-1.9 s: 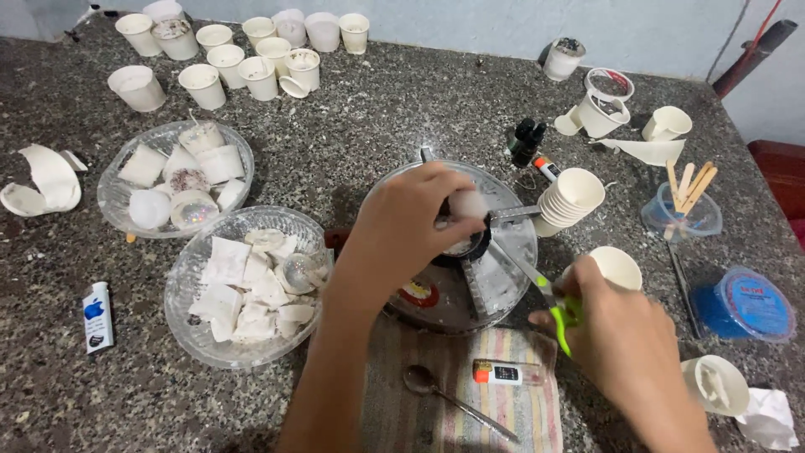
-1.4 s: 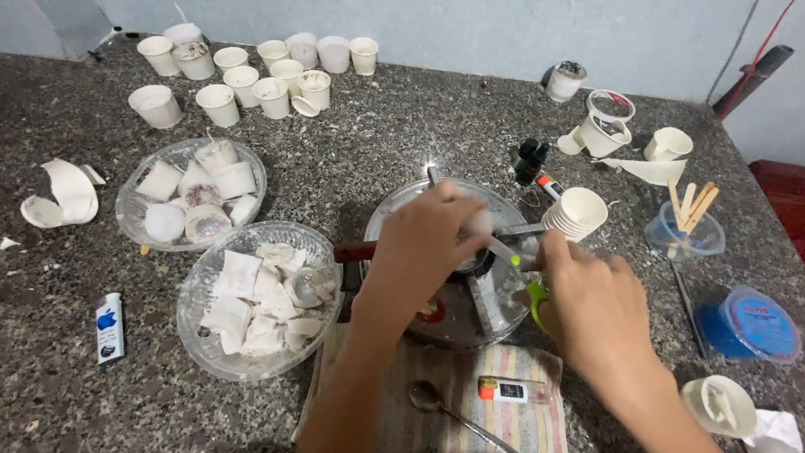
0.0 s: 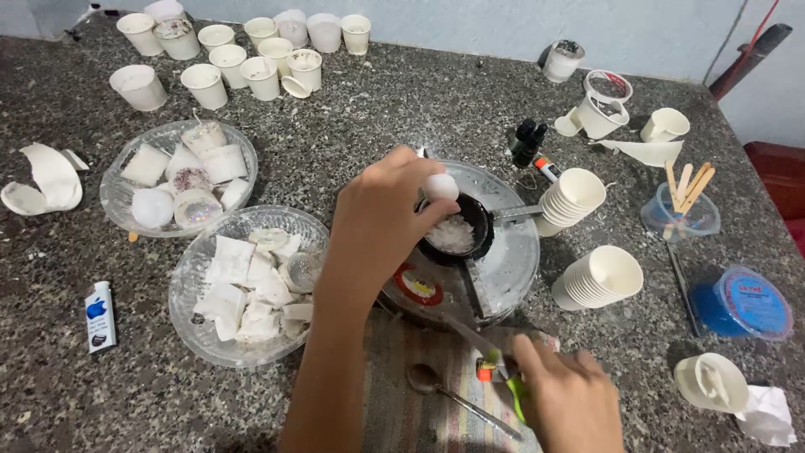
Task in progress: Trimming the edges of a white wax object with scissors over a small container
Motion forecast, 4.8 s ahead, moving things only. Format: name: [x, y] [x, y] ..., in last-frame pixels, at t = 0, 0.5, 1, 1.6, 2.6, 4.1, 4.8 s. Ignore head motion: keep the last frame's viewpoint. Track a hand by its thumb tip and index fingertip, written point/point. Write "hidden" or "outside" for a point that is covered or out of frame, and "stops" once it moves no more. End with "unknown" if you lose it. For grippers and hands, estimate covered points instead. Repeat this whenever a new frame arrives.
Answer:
white wax piece: [439, 189] [435, 183] [430, 181] [432, 177] [427, 155] [463, 188] [460, 190]
green-handled scissors: [501, 365] [500, 324] [455, 329] [511, 189] [497, 204] [499, 246] [490, 248]
left hand: [454, 205]/[441, 182] [454, 203]/[439, 174] [447, 201]/[437, 170] [446, 197]/[434, 164] [428, 156]/[429, 129] [467, 185]/[470, 187] [469, 188]/[475, 194]
right hand: [517, 364]/[524, 358] [509, 350]/[507, 332] [448, 333]/[459, 323] [495, 217]/[531, 213] [470, 241]/[496, 207] [454, 302]/[509, 270] [449, 291]/[492, 268]

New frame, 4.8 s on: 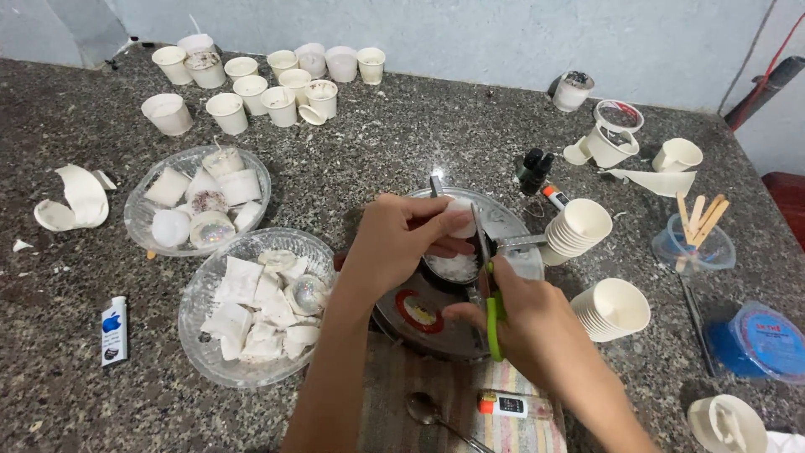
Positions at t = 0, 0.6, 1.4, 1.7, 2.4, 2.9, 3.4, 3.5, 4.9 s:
left hand: [467, 216]/[475, 221] [463, 214]/[457, 236] [464, 215]/[446, 237] [467, 219]/[458, 222] [462, 218]/[460, 221] [471, 221]/[438, 244] [462, 217]/[460, 202] [461, 213]/[464, 204] [454, 213]/[423, 242]
right hand: [449, 316]/[493, 295] [429, 329]/[476, 306] [435, 317]/[473, 310] [430, 319]/[480, 312] [439, 318]/[480, 306] [428, 317]/[477, 308] [452, 307]/[481, 306] [439, 328]/[481, 308] [431, 305]/[470, 307]

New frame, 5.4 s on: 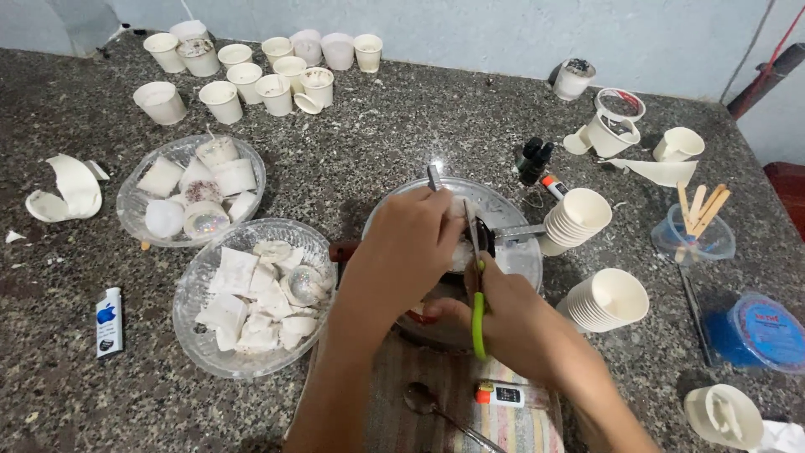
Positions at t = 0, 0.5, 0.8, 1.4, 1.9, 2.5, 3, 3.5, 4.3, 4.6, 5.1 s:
white wax piece: [458, 211] [452, 211] [459, 215] [453, 211] [432, 198] [459, 213] [460, 225] [455, 216] [458, 225] [461, 230] [456, 212]
green-handled scissors: [478, 272] [474, 273] [479, 277] [475, 272] [490, 268] [490, 280] [492, 285] [491, 278] [488, 284] [492, 292] [484, 278]
left hand: [456, 216]/[441, 233] [453, 215]/[430, 242] [452, 221]/[442, 237] [451, 217]/[428, 242] [435, 206]/[441, 190] [465, 218]/[438, 248] [463, 224]/[437, 255] [454, 211]/[426, 242] [465, 218]/[434, 255] [469, 226]/[436, 260] [460, 214]/[434, 244]
right hand: [428, 309]/[472, 299] [424, 321]/[469, 300] [426, 339]/[463, 252] [430, 302]/[473, 307] [455, 301]/[480, 304] [435, 338]/[480, 295] [444, 337]/[494, 317] [450, 328]/[482, 317] [442, 341]/[486, 318] [453, 359]/[490, 324] [450, 315]/[477, 314]

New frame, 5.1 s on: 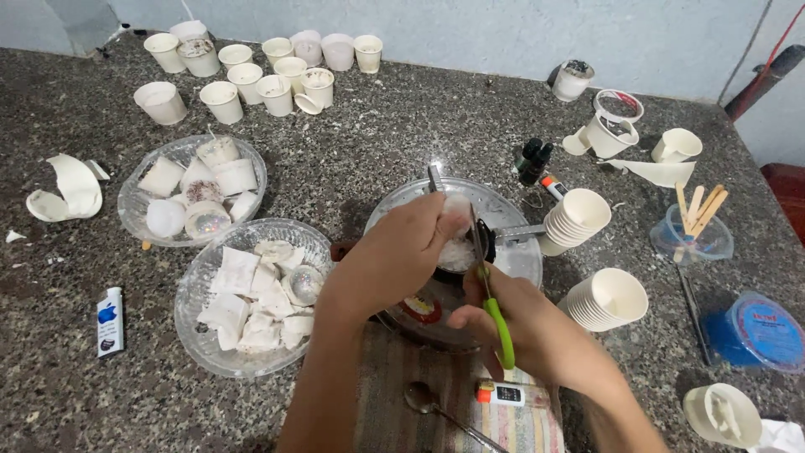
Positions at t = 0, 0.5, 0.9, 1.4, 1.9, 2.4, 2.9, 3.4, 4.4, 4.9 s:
green-handled scissors: [484, 278] [506, 266] [500, 281] [496, 278] [502, 263] [516, 262] [509, 264] [498, 266] [483, 263] [490, 257]
left hand: [461, 214]/[435, 244] [465, 216]/[451, 225] [456, 238]/[458, 209] [466, 243]/[460, 225] [468, 233]/[461, 216] [472, 212]/[468, 193] [470, 211]/[468, 195] [474, 225]/[446, 239] [466, 211]/[431, 228] [457, 208]/[426, 230]
right hand: [451, 315]/[478, 314] [473, 298]/[487, 308] [445, 338]/[491, 293] [441, 322]/[493, 305] [463, 301]/[493, 310] [465, 298]/[506, 292] [459, 310]/[502, 291] [447, 313]/[497, 277] [441, 300]/[485, 281] [450, 302]/[491, 283]

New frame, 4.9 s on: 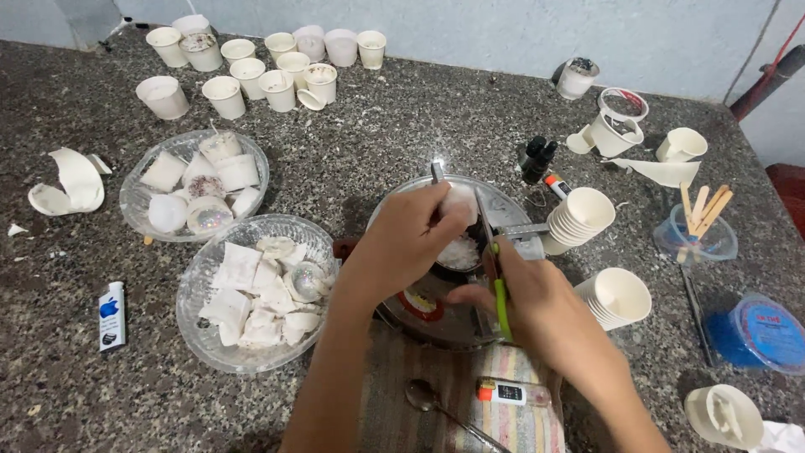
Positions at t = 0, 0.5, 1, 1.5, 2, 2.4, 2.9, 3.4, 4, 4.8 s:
white wax piece: [459, 204] [460, 216] [462, 225] [465, 224] [463, 229] [459, 219] [465, 210] [465, 210] [463, 204] [464, 210]
green-handled scissors: [494, 257] [491, 272] [497, 275] [503, 267] [497, 279] [497, 269] [496, 271] [490, 269] stops
left hand: [462, 207]/[430, 229] [459, 206]/[425, 236] [459, 218]/[435, 245] [467, 219]/[433, 245] [460, 223]/[427, 238] [458, 216]/[427, 236] [477, 213]/[438, 243] [473, 220]/[434, 244] [467, 222]/[482, 199] [482, 229]/[468, 204]
right hand: [454, 301]/[495, 282] [449, 329]/[476, 283] [460, 330]/[500, 307] [468, 308]/[505, 310] [460, 332]/[503, 313] [462, 316]/[503, 303] [455, 315]/[494, 304] [441, 311]/[483, 290] [450, 313]/[494, 287] [445, 308]/[492, 279]

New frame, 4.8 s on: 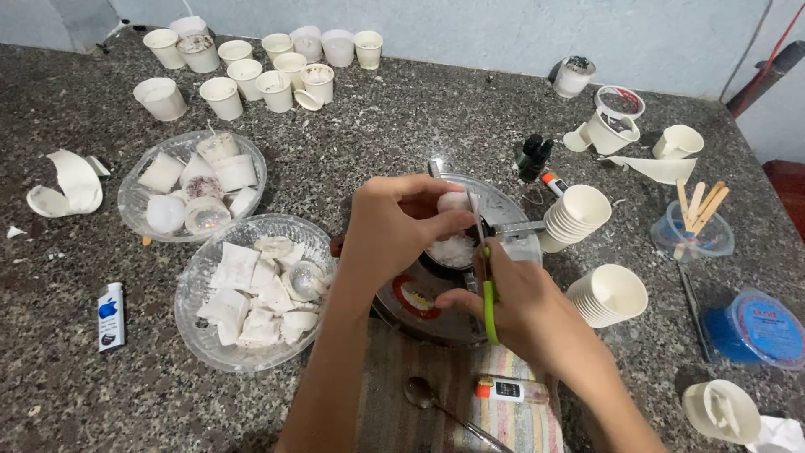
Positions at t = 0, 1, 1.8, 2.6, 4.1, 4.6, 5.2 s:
left hand: [474, 224]/[461, 200] [472, 225]/[451, 217] [459, 214]/[444, 212] [455, 223]/[447, 211] [450, 205]/[443, 208] [463, 221]/[450, 195] [471, 220]/[463, 201]
right hand: [440, 303]/[485, 274] [430, 318]/[481, 282] [440, 286]/[479, 297] [440, 281]/[466, 297] [450, 286]/[477, 300] [447, 297]/[483, 299] [440, 289]/[479, 288]

